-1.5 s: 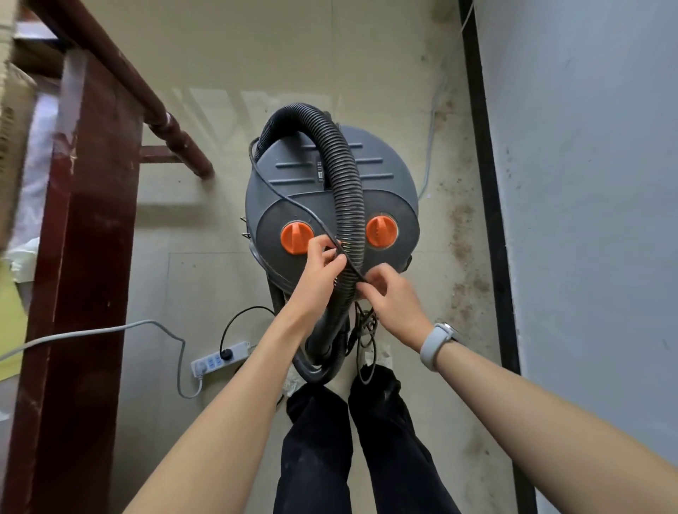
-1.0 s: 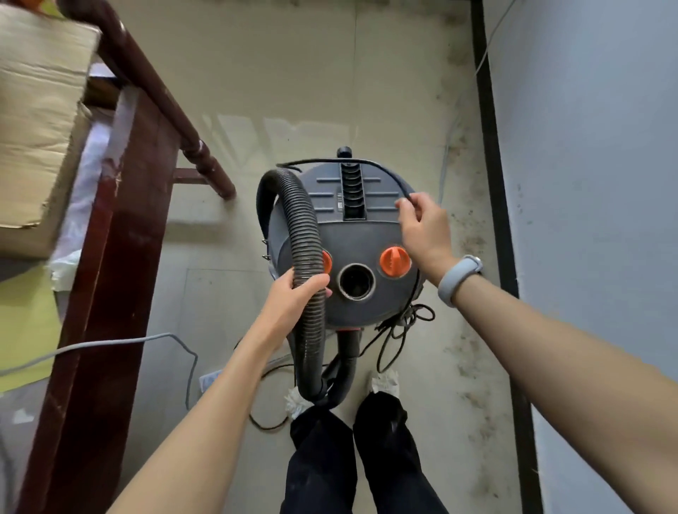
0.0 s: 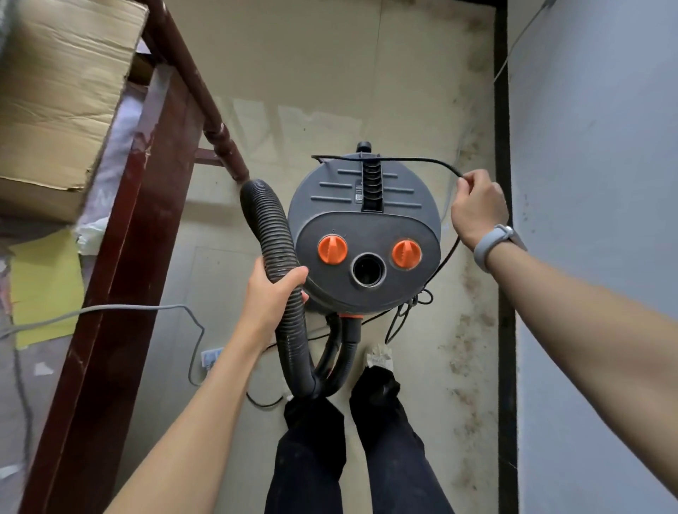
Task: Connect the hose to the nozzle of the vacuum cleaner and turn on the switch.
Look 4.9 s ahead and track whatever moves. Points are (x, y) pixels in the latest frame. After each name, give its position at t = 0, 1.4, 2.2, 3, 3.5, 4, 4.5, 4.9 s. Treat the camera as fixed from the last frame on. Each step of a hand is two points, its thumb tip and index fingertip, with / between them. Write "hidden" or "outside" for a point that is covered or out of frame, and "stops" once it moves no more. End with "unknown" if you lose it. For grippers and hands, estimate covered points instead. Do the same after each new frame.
ribbed vacuum hose with black and orange brush nozzle: (282, 265) (326, 214) (250, 383) outside (504, 511) outside (511, 476) (517, 396)
black power cord: (460, 178) (334, 143) stops
left hand: (303, 270)/(291, 264) (344, 219)/(337, 217) (226, 344)/(237, 349) outside/(308, 491) outside/(463, 508) outside outside/(415, 504) (389, 459)/(384, 411)
right hand: (466, 177)/(464, 180) (416, 136)/(413, 121) (289, 445)/(284, 409) outside outside/(590, 495) (600, 421)/(598, 438) outside/(628, 367) (609, 289)/(607, 299)

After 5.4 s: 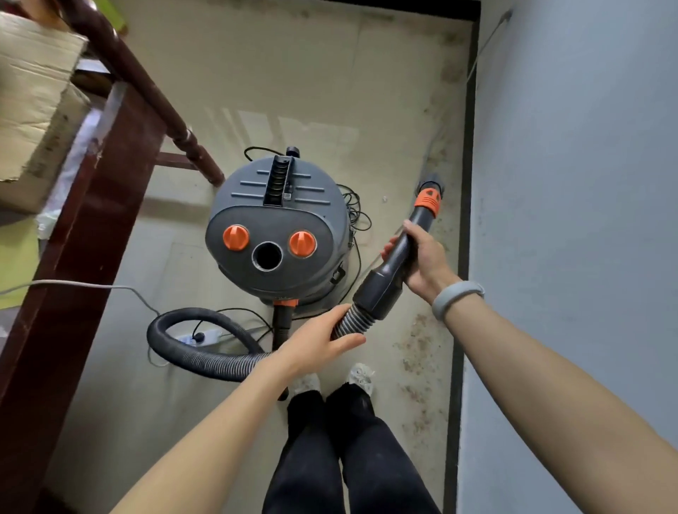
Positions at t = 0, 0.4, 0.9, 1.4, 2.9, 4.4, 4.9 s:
grey canister vacuum cleaner: (278, 230) (278, 230) (281, 225) (279, 211) (231, 126) (240, 133) (232, 125)
ribbed vacuum hose with black and orange brush nozzle: (376, 295) (374, 332) (329, 304) (321, 274) (301, 77) (251, 56) (242, 41)
left hand: (363, 335)/(362, 305) (303, 307)/(303, 262) (281, 252)/(283, 204) (278, 224)/(282, 190) (258, 103)/(224, 98) (243, 101)/(228, 119) (239, 101)/(230, 121)
right hand: (395, 227)/(398, 235) (372, 245)/(383, 242) (315, 239)/(327, 238) (309, 211)/(325, 208) (238, 71)/(241, 58) (211, 94)/(197, 87) (213, 78)/(196, 82)

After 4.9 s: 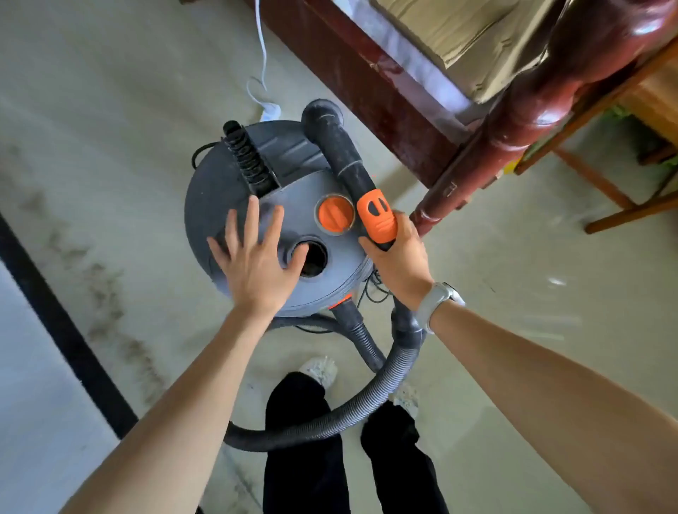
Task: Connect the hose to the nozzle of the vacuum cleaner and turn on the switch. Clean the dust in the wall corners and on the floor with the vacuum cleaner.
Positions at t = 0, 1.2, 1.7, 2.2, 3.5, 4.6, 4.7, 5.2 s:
grey canister vacuum cleaner: (281, 217) (313, 202) (317, 203) (320, 202) (321, 221) (321, 221) (321, 221) hidden
ribbed vacuum hose with black and orange brush nozzle: (407, 326) (241, 442) (243, 432) (227, 443) (204, 506) outside outside outside
left hand: (299, 246)/(274, 212) (240, 318)/(234, 334) (239, 313)/(234, 326) (221, 321)/(218, 336) (194, 370)/(195, 383) unknown
right hand: (360, 237)/(379, 216) (330, 195)/(349, 197) (331, 197)/(347, 201) (337, 198)/(353, 205) (267, 320)/(272, 335) unknown

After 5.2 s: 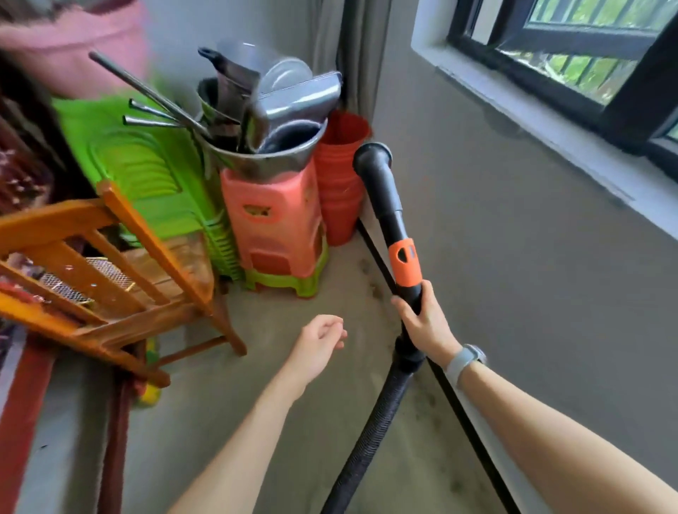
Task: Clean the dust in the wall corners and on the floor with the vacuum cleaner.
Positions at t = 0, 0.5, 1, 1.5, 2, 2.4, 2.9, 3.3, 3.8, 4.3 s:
ribbed vacuum hose with black and orange brush nozzle: (409, 334) (385, 248) (385, 231) (372, 241) (366, 248) (370, 272) (360, 273) (361, 271) (359, 274) (364, 278)
left hand: (337, 324)/(344, 322) (381, 214)/(369, 214) (383, 200)/(378, 202) (377, 216)/(376, 217) (365, 226)/(366, 227) (367, 251)/(368, 254) (358, 257)/(359, 260) (363, 258)/(362, 262) (362, 257)/(362, 261) (367, 263)/(368, 265)
right hand: (394, 298)/(408, 296) (374, 252)/(382, 249) (376, 233)/(381, 232) (365, 241)/(372, 241) (361, 251)/(367, 250) (367, 271)/(372, 273) (359, 272)/(362, 271) (360, 270)/(364, 270) (355, 274)/(361, 277) (359, 279)/(365, 282)

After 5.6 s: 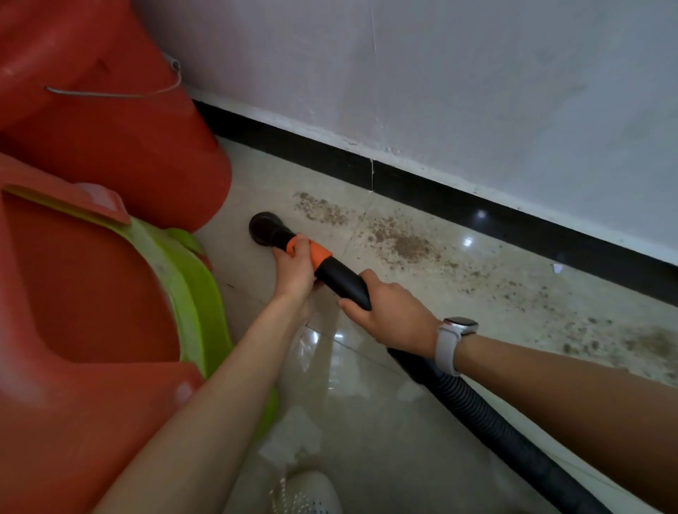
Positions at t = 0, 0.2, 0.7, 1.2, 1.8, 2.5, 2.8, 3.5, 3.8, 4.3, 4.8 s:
ribbed vacuum hose with black and orange brush nozzle: (344, 282) (358, 251) (365, 304) (352, 302) (388, 302) (394, 270) (366, 290) (459, 389) (426, 318) (370, 238) (458, 266)
left hand: (299, 237)/(288, 238) (324, 201)/(318, 206) (321, 255)/(311, 250) (322, 259)/(313, 252) (324, 332)/(282, 299) (324, 334)/(282, 298) (298, 320)/(263, 306) (303, 337)/(287, 319) (311, 329)/(284, 305) (330, 317)/(288, 287) (316, 313)/(289, 288)
right hand: (337, 298)/(355, 287) (350, 266)/(370, 258) (356, 323)/(372, 313) (339, 315)/(359, 304) (377, 312)/(395, 300) (382, 282)/(393, 271) (360, 308)/(365, 295) (451, 409)/(454, 392) (398, 322)/(415, 297) (357, 241)/(373, 232) (446, 268)/(466, 259)

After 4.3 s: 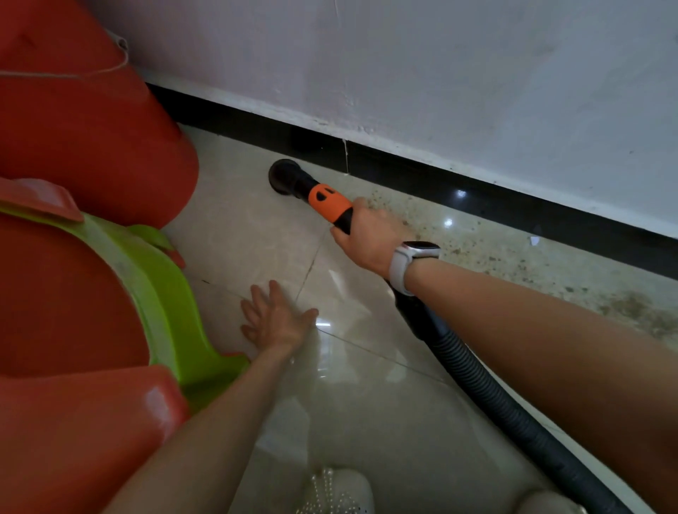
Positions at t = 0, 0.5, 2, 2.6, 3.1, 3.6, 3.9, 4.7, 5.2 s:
ribbed vacuum hose with black and orange brush nozzle: (347, 221) (438, 245) (451, 347) (448, 323) (396, 307) (426, 313) (432, 272) (638, 369) (628, 369)
left hand: (312, 306)/(267, 279) (298, 303)/(268, 279) (267, 303)/(260, 290) (291, 313)/(262, 285) (349, 255)/(335, 259) (371, 238)/(359, 235) (408, 210)/(379, 201) (641, 306)/(566, 279) (624, 305)/(546, 273)
right hand: (334, 225)/(350, 216) (426, 247)/(446, 237) (427, 356)/(442, 334) (425, 328)/(448, 312) (388, 312)/(410, 302) (423, 338)/(438, 328) (428, 291)/(445, 285) (637, 393)/(663, 395) (631, 399)/(644, 396)

